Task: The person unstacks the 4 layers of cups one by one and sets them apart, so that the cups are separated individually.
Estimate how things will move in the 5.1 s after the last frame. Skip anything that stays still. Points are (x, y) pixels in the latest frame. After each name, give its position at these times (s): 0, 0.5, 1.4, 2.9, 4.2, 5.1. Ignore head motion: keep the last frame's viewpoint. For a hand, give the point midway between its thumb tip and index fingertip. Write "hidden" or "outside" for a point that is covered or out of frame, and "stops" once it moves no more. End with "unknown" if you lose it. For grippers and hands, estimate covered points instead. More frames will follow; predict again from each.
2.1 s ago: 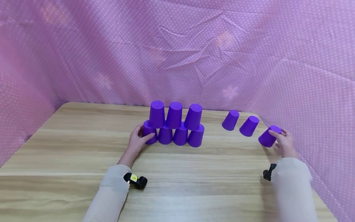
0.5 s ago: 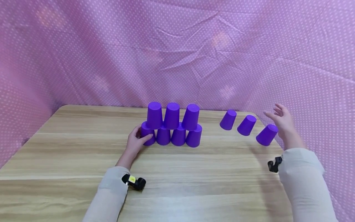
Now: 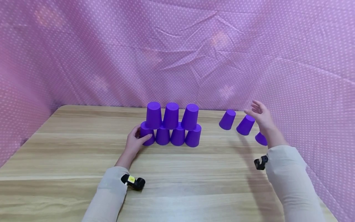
purple plastic cup: (190, 117) (190, 117) (190, 117) (191, 117) (217, 117) (208, 117)
right hand: (247, 105) (229, 106) (207, 111) (190, 112) (215, 114) (208, 113)

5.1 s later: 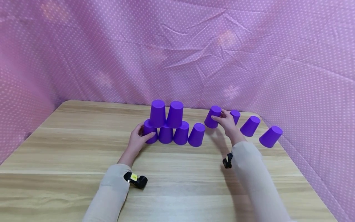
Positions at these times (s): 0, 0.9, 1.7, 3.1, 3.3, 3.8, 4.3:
right hand: (213, 113) (213, 111) (211, 112) (213, 110) (213, 108) (214, 103) (213, 102)

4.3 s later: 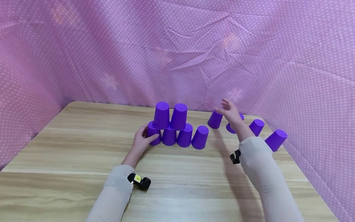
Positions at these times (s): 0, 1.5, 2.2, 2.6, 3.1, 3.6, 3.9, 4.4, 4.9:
purple plastic cup: (179, 117) (179, 117) (178, 116) (178, 116) (178, 117) (184, 117) (190, 116) (202, 116) (218, 119)
right hand: (217, 104) (188, 114) (178, 113) (177, 113) (177, 114) (182, 113) (189, 113) (202, 114) (218, 117)

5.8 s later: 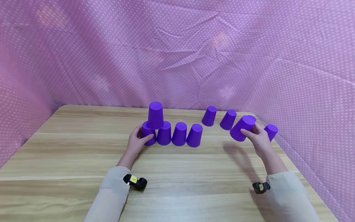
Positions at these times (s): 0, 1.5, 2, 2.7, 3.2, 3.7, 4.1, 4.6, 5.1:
purple plastic cup: (242, 128) (282, 144) (286, 150) stops
right hand: (241, 126) (280, 140) (283, 144) (282, 147) (282, 148) unknown

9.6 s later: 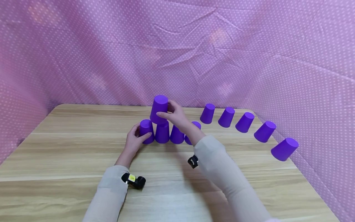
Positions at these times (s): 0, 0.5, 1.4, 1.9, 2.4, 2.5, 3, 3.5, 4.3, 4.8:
purple plastic cup: (159, 110) (172, 109) (213, 112) (230, 120) (242, 128) (244, 129) (253, 134) (258, 136) (259, 139) (260, 139)
right hand: (158, 107) (171, 107) (212, 111) (228, 119) (240, 126) (242, 128) (251, 132) (257, 133) (257, 136) (257, 137)

